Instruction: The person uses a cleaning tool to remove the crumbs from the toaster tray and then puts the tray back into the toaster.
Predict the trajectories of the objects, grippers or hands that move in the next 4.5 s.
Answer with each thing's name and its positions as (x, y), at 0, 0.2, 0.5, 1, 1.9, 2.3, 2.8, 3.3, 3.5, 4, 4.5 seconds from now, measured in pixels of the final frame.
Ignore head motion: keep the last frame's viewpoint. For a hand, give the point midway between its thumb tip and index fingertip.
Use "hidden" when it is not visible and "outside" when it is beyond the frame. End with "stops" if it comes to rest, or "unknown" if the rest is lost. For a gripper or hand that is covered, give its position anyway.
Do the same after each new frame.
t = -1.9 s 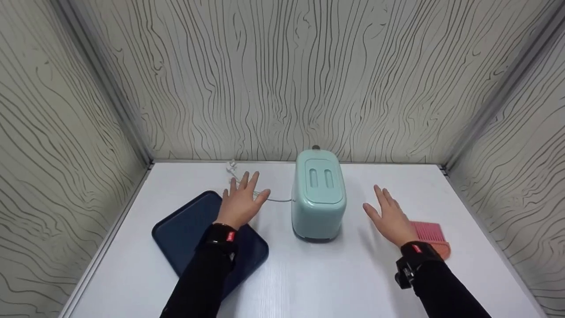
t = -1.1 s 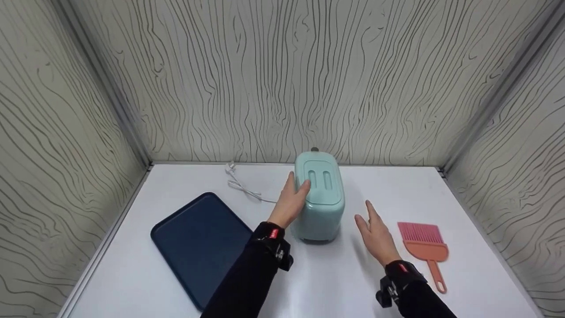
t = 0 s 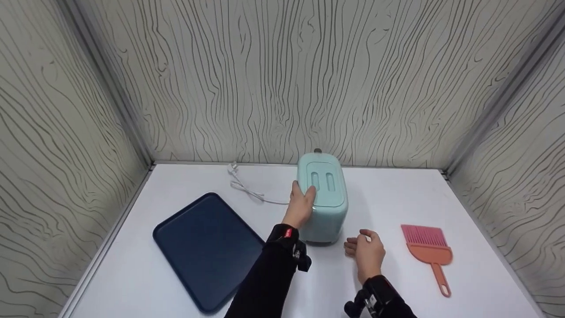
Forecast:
mint green toaster: (321, 198) (321, 198) (321, 197) (322, 197) (319, 198) (316, 198) (306, 196) (290, 195) (284, 195) (278, 194) (278, 193)
left hand: (309, 191) (309, 192) (308, 191) (309, 191) (306, 192) (302, 193) (292, 193) (277, 193) (271, 193) (264, 194) (264, 194)
right hand: (368, 240) (362, 244) (350, 248) (340, 245) (335, 244) (333, 245) (324, 244) (313, 241) (308, 240) (303, 237) (304, 235)

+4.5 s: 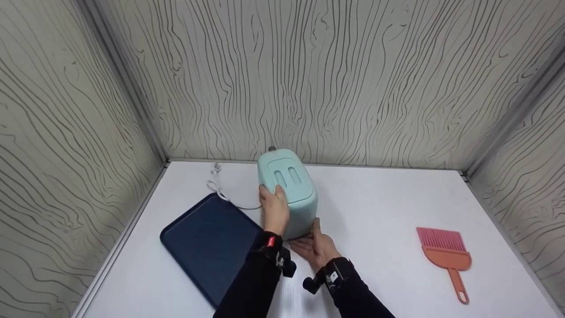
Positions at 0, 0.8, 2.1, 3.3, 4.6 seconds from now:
metal crumb tray: hidden hidden (304, 237) (311, 234) (318, 238)
right hand: (315, 235) (315, 235) (317, 237) (327, 242) (338, 248)

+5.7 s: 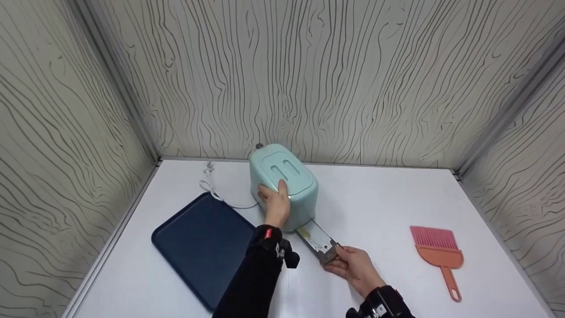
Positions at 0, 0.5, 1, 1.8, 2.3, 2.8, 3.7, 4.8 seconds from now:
metal crumb tray: (318, 241) (320, 243) (322, 244) (323, 246) (328, 248) (344, 250) (382, 236) (389, 239)
dark blue plastic tray: (210, 251) (210, 251) (210, 251) (210, 251) (210, 251) (210, 251) (212, 252) (241, 271)
left hand: (276, 191) (275, 191) (276, 191) (276, 191) (273, 192) (256, 207) (204, 268) outside
right hand: (342, 256) (346, 259) (349, 262) (351, 265) (359, 269) (377, 274) (413, 264) (419, 266)

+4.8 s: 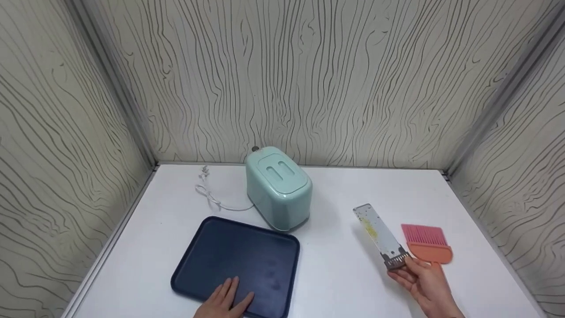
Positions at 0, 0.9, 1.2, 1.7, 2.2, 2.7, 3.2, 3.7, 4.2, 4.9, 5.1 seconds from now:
metal crumb tray: (380, 236) (368, 237) (362, 238) (351, 241) (339, 245) (329, 249) (326, 251) (320, 256) (317, 256) (320, 250) (318, 250)
dark blue plastic tray: (237, 269) (295, 279) (307, 281) (316, 283) stops
left hand: (261, 317) outside outside (344, 316) (343, 287) (344, 289) (337, 292) (326, 295) (317, 290) (313, 279) (311, 276)
right hand: (410, 262) (399, 265) (392, 266) (381, 268) (366, 271) (356, 278) (345, 283) (337, 296) (330, 301) (322, 295) (319, 294)

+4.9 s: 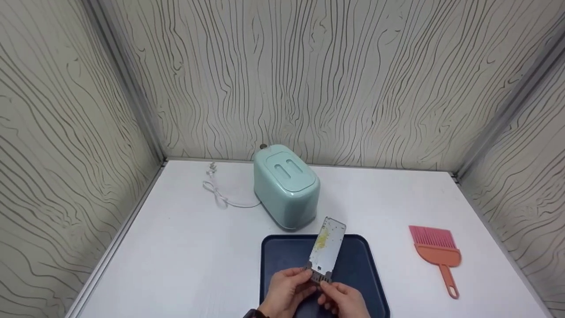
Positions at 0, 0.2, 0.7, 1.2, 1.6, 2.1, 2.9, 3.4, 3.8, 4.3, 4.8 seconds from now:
metal crumb tray: (327, 249) (325, 249) (315, 246) (302, 247) (296, 249) (293, 255) (290, 255) (291, 256) stops
orange hand brush with pink bristles: (438, 252) (438, 252) (438, 252) (438, 252) (438, 252) (438, 252) (436, 250) (440, 240) (446, 257) (440, 252) (439, 252)
left hand: (320, 278) (317, 275) (304, 268) (287, 261) (277, 261) (272, 261) stops
right hand: (328, 294) (325, 293) (327, 289) (376, 268) (422, 261) (453, 272) (455, 281) (471, 255) (471, 241) (459, 242) (454, 245)

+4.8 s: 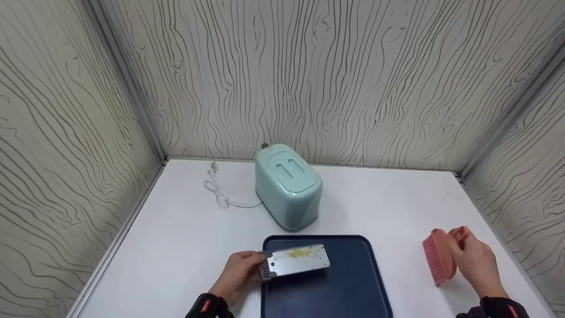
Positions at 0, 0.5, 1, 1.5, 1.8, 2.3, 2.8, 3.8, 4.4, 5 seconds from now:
metal crumb tray: (295, 261) (298, 261) (302, 265) (306, 268) (306, 268) (306, 269) (304, 269) (300, 267) stops
orange hand brush with pink bristles: (443, 254) (412, 231) (356, 223) (313, 230) (303, 233) (305, 234) (320, 234) (342, 232) (350, 229) (360, 225)
left hand: (273, 264) (276, 264) (281, 264) (286, 265) (287, 266) (286, 265) (284, 266) (280, 265) stops
right hand: (459, 247) (433, 227) (379, 218) (335, 223) (325, 226) (326, 228) (340, 228) (363, 227) (370, 225) (381, 221)

